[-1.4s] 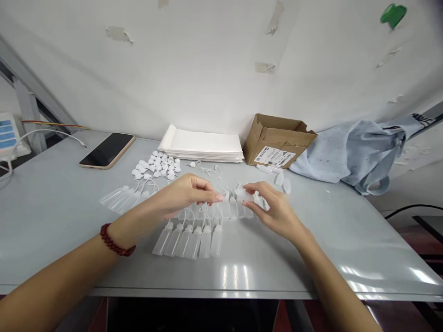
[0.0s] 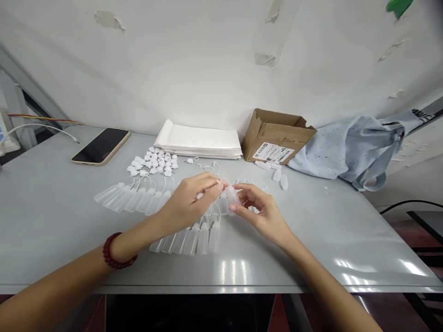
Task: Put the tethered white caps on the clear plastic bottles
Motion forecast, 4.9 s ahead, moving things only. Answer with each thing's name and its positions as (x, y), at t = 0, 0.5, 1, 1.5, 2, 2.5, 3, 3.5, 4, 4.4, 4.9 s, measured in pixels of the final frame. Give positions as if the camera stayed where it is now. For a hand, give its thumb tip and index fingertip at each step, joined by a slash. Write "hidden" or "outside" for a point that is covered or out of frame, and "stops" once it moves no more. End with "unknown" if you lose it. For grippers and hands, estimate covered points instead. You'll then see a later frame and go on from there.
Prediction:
clear plastic bottle: (233, 196) (238, 195) (237, 203) (235, 209) (235, 210) (233, 214) (228, 233) (224, 243) stops
tethered white cap: (223, 184) (236, 185) (238, 190) (237, 198) (237, 195) (235, 199) (231, 218) (228, 227) stops
left hand: (221, 186)/(230, 190) (231, 203)/(239, 190) (231, 210)/(242, 196) (235, 221)/(243, 196) (235, 218)/(242, 197) (234, 225)/(237, 202) (228, 245)/(230, 226) (224, 254)/(220, 238) (223, 252)/(218, 232) (225, 254)/(216, 233) (225, 256)/(216, 233)
right hand: (231, 206)/(231, 190) (231, 205)/(238, 190) (232, 204)/(239, 190) (227, 211)/(241, 200) (240, 192)/(240, 201) (235, 201)/(238, 207) (238, 221)/(237, 234) (236, 230)/(243, 245) (234, 231)/(234, 241) stops

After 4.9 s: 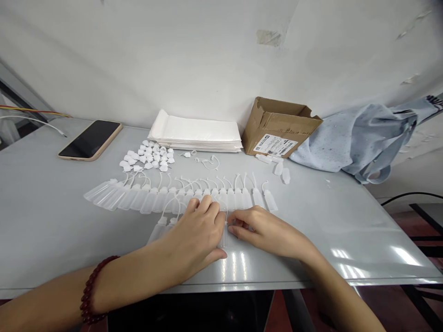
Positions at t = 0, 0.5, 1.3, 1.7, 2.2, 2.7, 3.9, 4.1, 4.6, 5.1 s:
clear plastic bottle: (286, 175) (286, 175) (286, 175) (287, 176) (289, 176) (276, 166) (232, 196) stops
tethered white cap: hidden hidden (203, 162) (207, 161) (212, 172) (214, 176) (221, 187) (221, 188) (229, 190) (233, 187)
left hand: (225, 252)/(216, 229) (226, 255)/(216, 230) (198, 160)/(200, 159) (205, 162)/(204, 167) (216, 173)/(212, 176) (212, 177)/(213, 175) (223, 187)/(224, 191) (225, 188)/(227, 192) (225, 193)/(231, 191) (231, 208)/(235, 186)
right hand: (232, 227)/(232, 236) (234, 226)/(233, 235) (284, 168)/(282, 168) (287, 169)/(284, 168) (294, 179)/(281, 174) (278, 174)/(279, 169) (233, 203)/(222, 188) (233, 203)/(224, 188) (231, 206)/(227, 188) (235, 204)/(225, 188)

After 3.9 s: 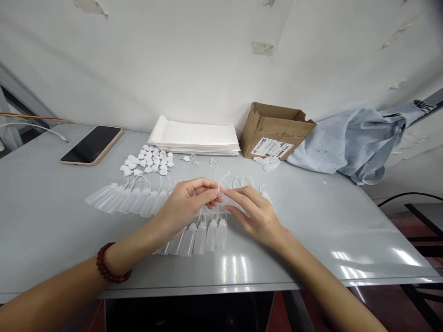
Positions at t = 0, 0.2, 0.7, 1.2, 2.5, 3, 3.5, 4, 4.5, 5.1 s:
clear plastic bottle: (230, 198) (228, 199) (228, 200) (229, 201) (233, 235) stops
tethered white cap: (219, 190) (220, 190) (227, 193) (231, 189) (236, 219) (235, 220) (233, 219) stops
left hand: (221, 189)/(222, 193) (223, 190)/(225, 194) (223, 195)/(229, 193) (229, 209)/(232, 188) (234, 243)/(233, 225) (233, 246)/(231, 227) (233, 247)/(227, 228) (234, 247)/(225, 227) (235, 248)/(225, 226) (232, 241)/(224, 214)
right hand: (231, 205)/(220, 191) (231, 205)/(222, 190) (229, 208)/(225, 191) (233, 206)/(223, 190) (237, 221)/(241, 235) (237, 223)/(248, 238) (235, 222)/(249, 238) (235, 221)/(246, 237) (235, 221)/(247, 237) (241, 220)/(252, 234)

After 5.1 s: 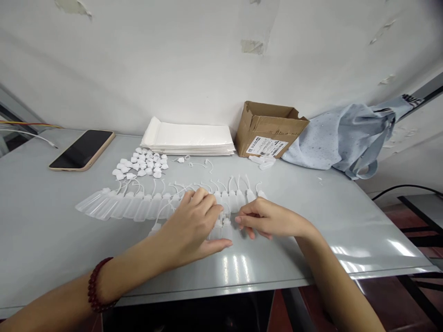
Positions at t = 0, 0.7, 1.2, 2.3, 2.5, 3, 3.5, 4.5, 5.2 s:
clear plastic bottle: (267, 164) (268, 166) (267, 170) (257, 165) (239, 182) (226, 197) (225, 199) (224, 201) (224, 203)
tethered white cap: (190, 162) (190, 162) (188, 163) (192, 168) (206, 179) (219, 194) stops
left hand: (229, 242)/(220, 215) (179, 169)/(191, 171) (183, 170)/(185, 177) (190, 170)/(190, 175) (205, 178)/(203, 184) (220, 195)/(219, 201) (224, 197)/(225, 197) (222, 203)/(227, 198) (221, 197)/(222, 193)
right hand: (237, 220)/(249, 234) (274, 172)/(266, 165) (271, 174)/(260, 171) (260, 171)/(264, 171) (241, 184)/(247, 184) (229, 204)/(235, 201) (229, 208)/(234, 198) (226, 204)/(224, 199) (225, 207)/(226, 192)

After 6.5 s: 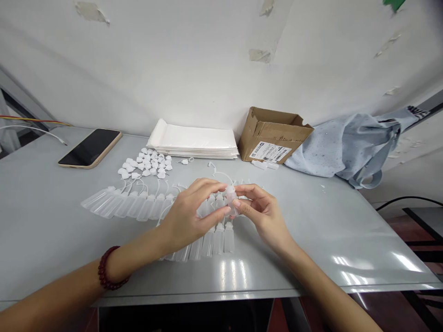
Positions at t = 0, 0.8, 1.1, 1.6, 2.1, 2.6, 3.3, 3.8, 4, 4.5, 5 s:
clear plastic bottle: (232, 203) (236, 214) (239, 224) (243, 242) stops
clear plastic bottle: (260, 164) (260, 164) (260, 164) (260, 164) (260, 164) (260, 164) (260, 164) (260, 164) (260, 164) (261, 167) (230, 180)
tethered white cap: (230, 190) (234, 197) (237, 208) (244, 225) (238, 227) stops
tethered white cap: (211, 166) (211, 166) (211, 166) (211, 166) (211, 166) (211, 166) (211, 166) (211, 166) (213, 166) (204, 165) (209, 181)
left hand: (229, 207)/(230, 189) (236, 222)/(237, 198) (237, 236)/(240, 210) (244, 260)/(245, 228) (241, 255)/(238, 233) (241, 258)/(235, 234) (228, 204)/(222, 196) (199, 165)/(205, 164) (207, 169)/(212, 172) (202, 168)/(205, 170) (212, 183)/(209, 185)
right hand: (234, 202)/(233, 193) (236, 201)/(239, 204) (236, 210)/(241, 217) (247, 229)/(250, 240) (246, 240)/(253, 248) (246, 238)/(249, 247) (251, 221)/(267, 235) (271, 169)/(266, 164) (264, 171)/(256, 166) (263, 173)/(257, 174) (240, 184)/(243, 178)

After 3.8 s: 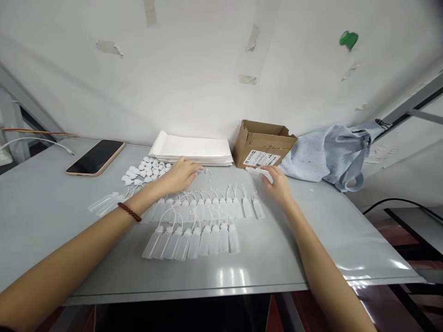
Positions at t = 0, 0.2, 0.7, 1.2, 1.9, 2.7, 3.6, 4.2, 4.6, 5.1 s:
clear plastic bottle: (253, 171) (253, 170) (253, 173) (223, 183) (215, 198) (214, 206) (230, 200) (249, 227) (247, 234) (245, 236)
tethered white cap: (207, 172) (209, 172) (202, 171) (206, 184) (208, 191) (215, 198) (230, 191) (245, 215) (245, 221) (244, 222)
left hand: (197, 172)/(203, 171) (204, 175)/(209, 178) (200, 174)/(203, 176) (208, 187)/(206, 188) (213, 193)/(210, 200) (218, 202)/(220, 208) (231, 216)/(235, 194) (244, 240)/(245, 220) (243, 244)/(239, 231) (242, 247)/(236, 233)
right hand: (263, 175)/(259, 170) (257, 176)/(249, 172) (256, 178)/(251, 180) (233, 188)/(236, 182) (219, 209)/(220, 198) (213, 219)/(213, 194) (226, 207)/(224, 195) (245, 224)/(253, 231) (248, 234)/(255, 241) (246, 237)/(260, 245)

